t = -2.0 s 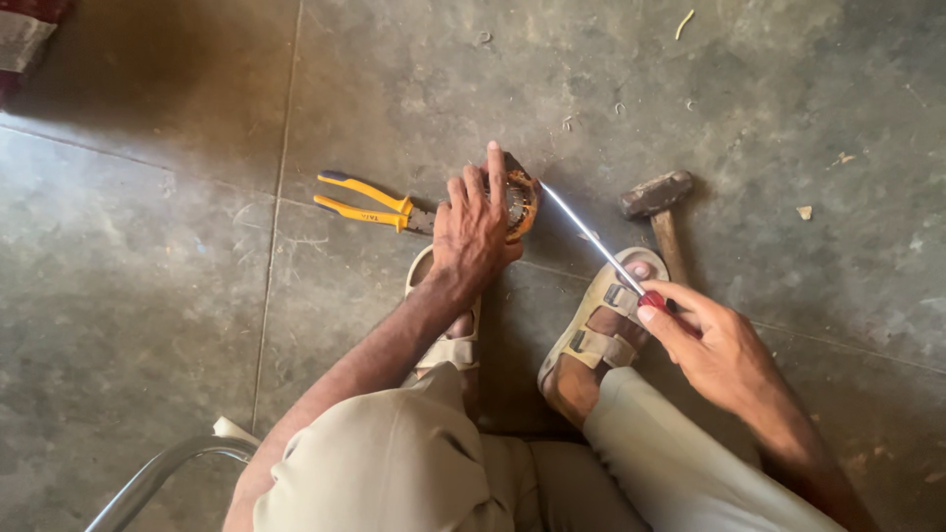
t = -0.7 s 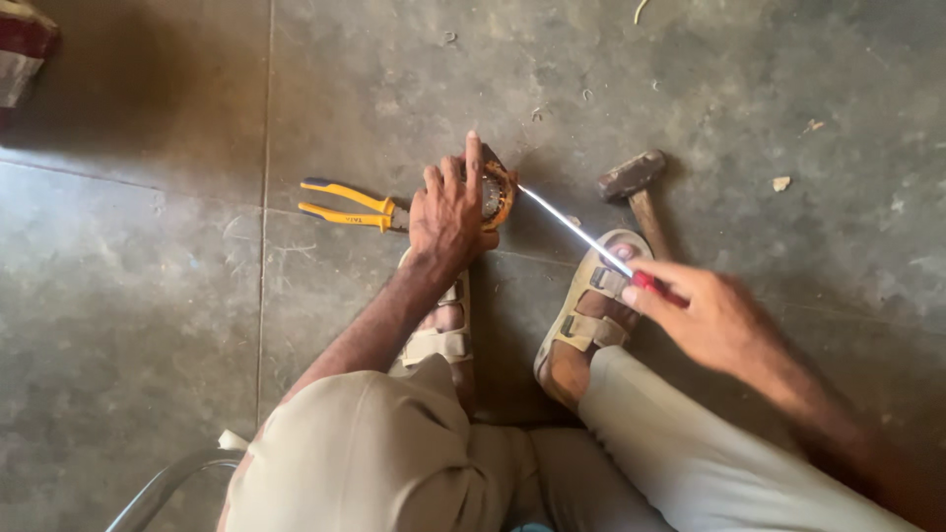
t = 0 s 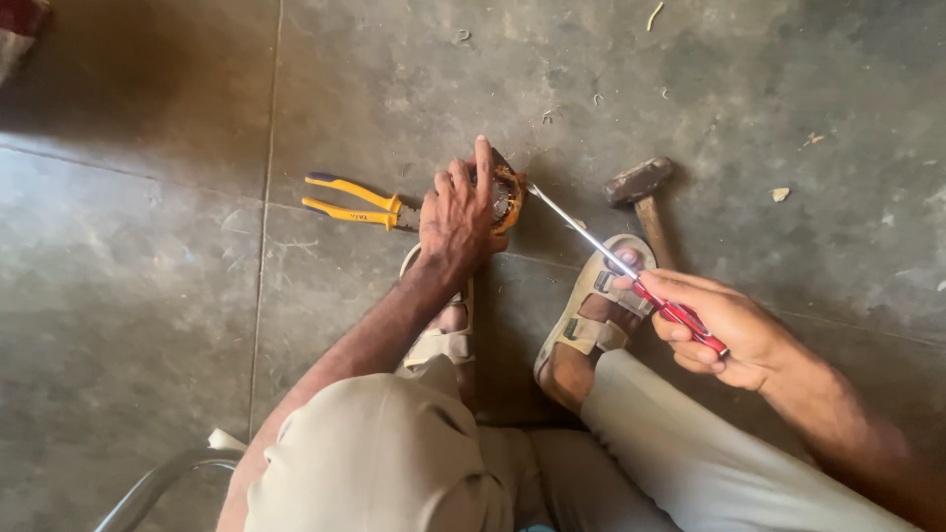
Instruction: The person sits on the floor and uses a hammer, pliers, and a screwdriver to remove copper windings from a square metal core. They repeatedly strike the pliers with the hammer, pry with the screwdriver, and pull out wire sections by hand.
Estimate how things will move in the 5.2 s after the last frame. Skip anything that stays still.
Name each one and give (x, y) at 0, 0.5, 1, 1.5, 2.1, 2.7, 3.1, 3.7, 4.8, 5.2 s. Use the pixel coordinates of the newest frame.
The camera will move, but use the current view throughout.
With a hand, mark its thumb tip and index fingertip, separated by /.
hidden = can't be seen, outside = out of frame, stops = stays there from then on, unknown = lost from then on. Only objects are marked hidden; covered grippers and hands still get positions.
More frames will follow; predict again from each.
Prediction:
red-handled screwdriver: (628, 272) (644, 245) (650, 244) (647, 244) (659, 220) (640, 197) (575, 261) (637, 222) (639, 223) (616, 235)
left hand: (498, 245)/(478, 137) (510, 240)/(483, 128) (509, 242)/(482, 128) (509, 245)/(482, 130) (511, 242)/(483, 128) (514, 237)/(477, 125) (517, 236)/(472, 131) (501, 252)/(491, 140) (491, 245)/(499, 131) (510, 246)/(486, 133)
right hand: (661, 278)/(623, 291) (673, 239)/(654, 270) (679, 239)/(646, 263) (676, 242)/(643, 266) (684, 215)/(656, 243) (640, 180)/(635, 210) (559, 269)/(556, 266) (625, 218)/(627, 241) (620, 215)/(638, 247) (604, 231)/(597, 246)

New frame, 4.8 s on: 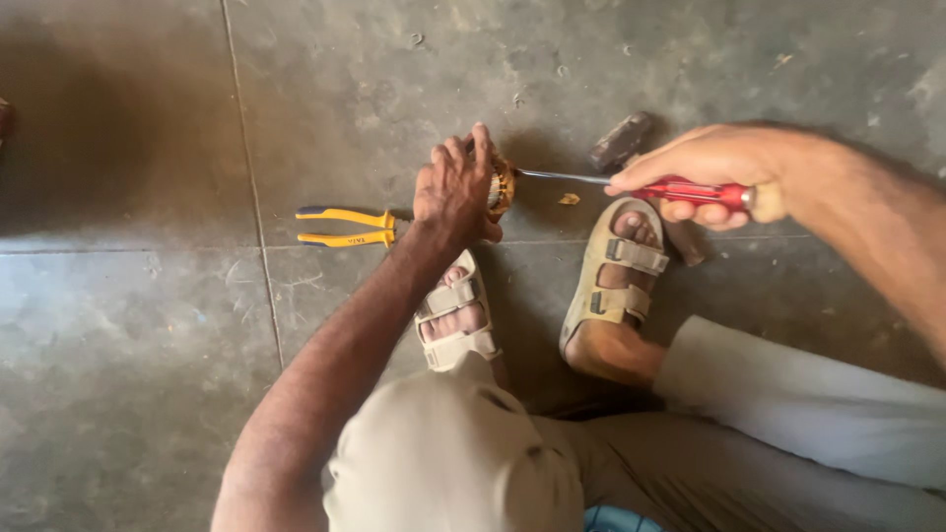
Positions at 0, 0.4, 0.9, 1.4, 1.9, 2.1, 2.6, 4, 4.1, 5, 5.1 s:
square metal core with copper windings: (488, 180) (489, 181) (486, 192) (488, 182) (490, 175) (490, 174) (492, 173) (491, 177) (494, 177) (505, 190) (504, 191)
red-handled screwdriver: (633, 183) (613, 206) (555, 274) (515, 255) (578, 218) (603, 176) (536, 243) (550, 238) (576, 225) (528, 250) (528, 247)
left hand: (491, 239)/(473, 125) (509, 235)/(460, 130) (487, 257)/(456, 135) (509, 229)/(439, 145) (504, 225)/(461, 127) (502, 224)/(464, 133) (515, 208)/(470, 130) (518, 217)/(470, 150) (516, 218)/(469, 143) (513, 240)/(485, 155) (517, 238)/(489, 159)
right hand: (612, 180)/(636, 207) (600, 199)/(595, 215) (544, 291)/(550, 265) (499, 281)/(517, 253) (575, 237)/(572, 218) (588, 180)/(579, 183) (524, 262)/(535, 238) (540, 226)/(517, 244) (560, 215)/(545, 231) (515, 284)/(527, 250) (518, 302)/(539, 243)

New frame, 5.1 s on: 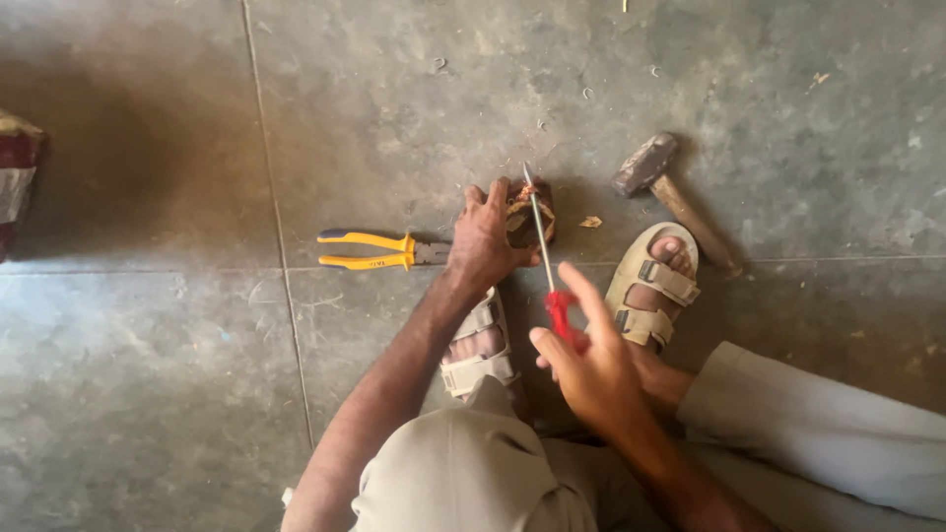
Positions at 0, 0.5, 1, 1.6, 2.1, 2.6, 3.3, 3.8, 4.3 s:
square metal core with copper windings: (525, 216) (528, 225) (519, 224) (532, 240) (542, 249) (546, 252) (543, 242) (546, 258) (546, 245)
red-handled screwdriver: (550, 276) (589, 226) (618, 196) (576, 259) (570, 231) stops
left hand: (537, 263)/(511, 183) (529, 261)/(518, 189) (533, 267)/(498, 192) (532, 278)/(518, 217) (526, 268)/(537, 223) (516, 268)/(542, 216) (511, 260)/(549, 203) (509, 271)/(546, 232) (518, 260)/(546, 211)
right hand: (540, 337)/(562, 275) (571, 168)/(569, 169) (690, 214)/(678, 193) (571, 269)/(588, 230) (546, 260)/(560, 247) (550, 279)/(572, 234) (571, 273)/(571, 264) (564, 284)/(562, 254) (563, 275)/(592, 226)

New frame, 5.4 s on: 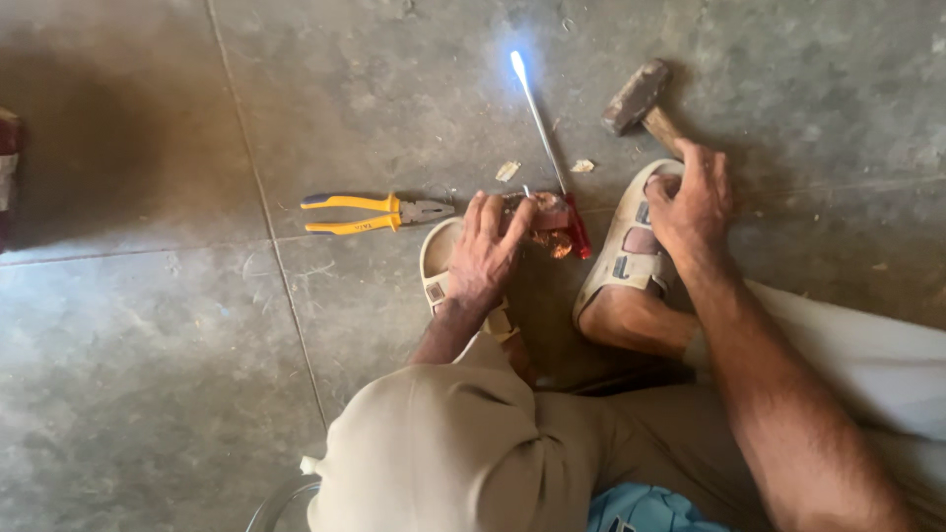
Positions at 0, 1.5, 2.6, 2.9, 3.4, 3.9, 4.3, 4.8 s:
square metal core with copper windings: (535, 220) (505, 179) (524, 200) (528, 201) (534, 203) (551, 230) (504, 188) (508, 193)
wooden-handled hammer: (664, 129) (544, 183) (568, 169) (572, 191) (585, 204) (575, 201) (680, 112) (694, 122)
left hand: (509, 242)/(530, 198) (518, 197)/(494, 179) (532, 219)/(508, 182) (541, 219)/(514, 206) (536, 219)/(511, 208) (546, 249)/(524, 218) (484, 238)/(508, 183) (508, 230)/(516, 198)
right hand: (657, 180)/(679, 140) (544, 228)/(551, 252) (575, 213)/(586, 239) (571, 223)/(586, 221) (578, 245)/(593, 252) (572, 240)/(585, 250) (686, 165)/(713, 153) (580, 214)/(599, 190)

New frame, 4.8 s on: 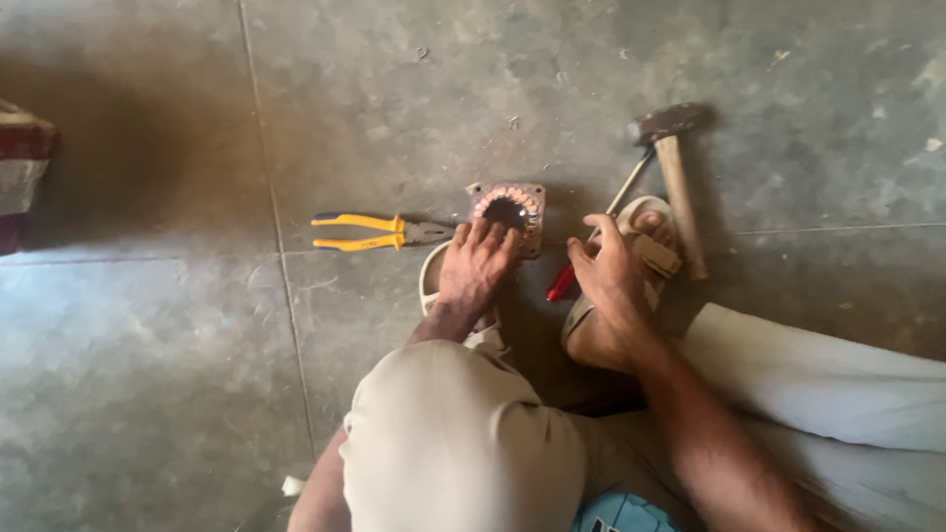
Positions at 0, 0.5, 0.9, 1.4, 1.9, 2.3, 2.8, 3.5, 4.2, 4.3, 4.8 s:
square metal core with copper windings: (506, 219) (530, 229) (530, 229) (530, 229) (522, 219) (501, 221) (490, 211) (480, 207) (466, 188) (463, 174) (455, 164)
yellow-handled pliers: (380, 232) (364, 231) (393, 235) (577, 311) (558, 297) (552, 266) (528, 258) (543, 256) (521, 249) (518, 247) (509, 252)
left hand: (503, 255)/(511, 225) (449, 247)/(430, 210) (403, 244)/(393, 210) (529, 271)/(543, 189) (516, 269)/(535, 171) (516, 262)/(482, 176) (517, 258)/(490, 163) (472, 255)/(495, 162) (483, 196)/(465, 139) (481, 162)/(452, 134) (486, 148)/(456, 152)
right hand: (570, 242)/(588, 221) (550, 265)/(557, 253) (500, 306)/(509, 304) (554, 327)/(557, 308) (559, 313)/(550, 307) (548, 301)/(559, 273) (513, 286)/(518, 267) (548, 289)/(546, 267) (527, 280)/(548, 240) (518, 275)/(540, 242) (514, 286)/(523, 260)

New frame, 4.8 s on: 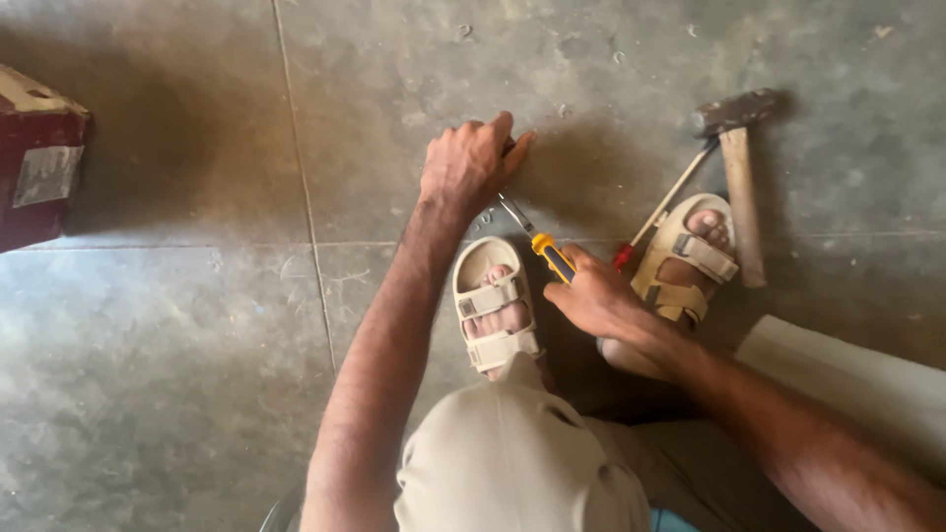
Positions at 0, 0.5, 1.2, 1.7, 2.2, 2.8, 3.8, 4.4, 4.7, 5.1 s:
square metal core with copper windings: (497, 157) (496, 149) (511, 161) (478, 172) (451, 192) (472, 202) (530, 168) (528, 174) (535, 175) (539, 173)
yellow-handled pliers: (548, 250) (542, 254) (568, 264) (646, 234) (611, 258) (628, 266) (661, 143) (665, 201) (666, 201) (661, 208)
long thin metal nail: (503, 198) (499, 193) (524, 203) (630, 143) (543, 196) (555, 203) (615, 84) stops
left hand: (530, 139)/(498, 142) (528, 139)/(499, 133) (538, 144)/(508, 125) (489, 115)/(458, 134) (430, 137)/(428, 153) (466, 194)/(461, 193) (539, 228)/(527, 190) (529, 249)/(544, 225) (551, 250)/(546, 219) (568, 229)/(540, 172)
right hand: (553, 288)/(563, 257) (537, 283)/(534, 275) (562, 303)/(571, 290) (630, 250)/(628, 251) (606, 295)/(614, 289) (625, 305)/(642, 287) (647, 185)/(669, 154) (658, 244)/(661, 215) stops

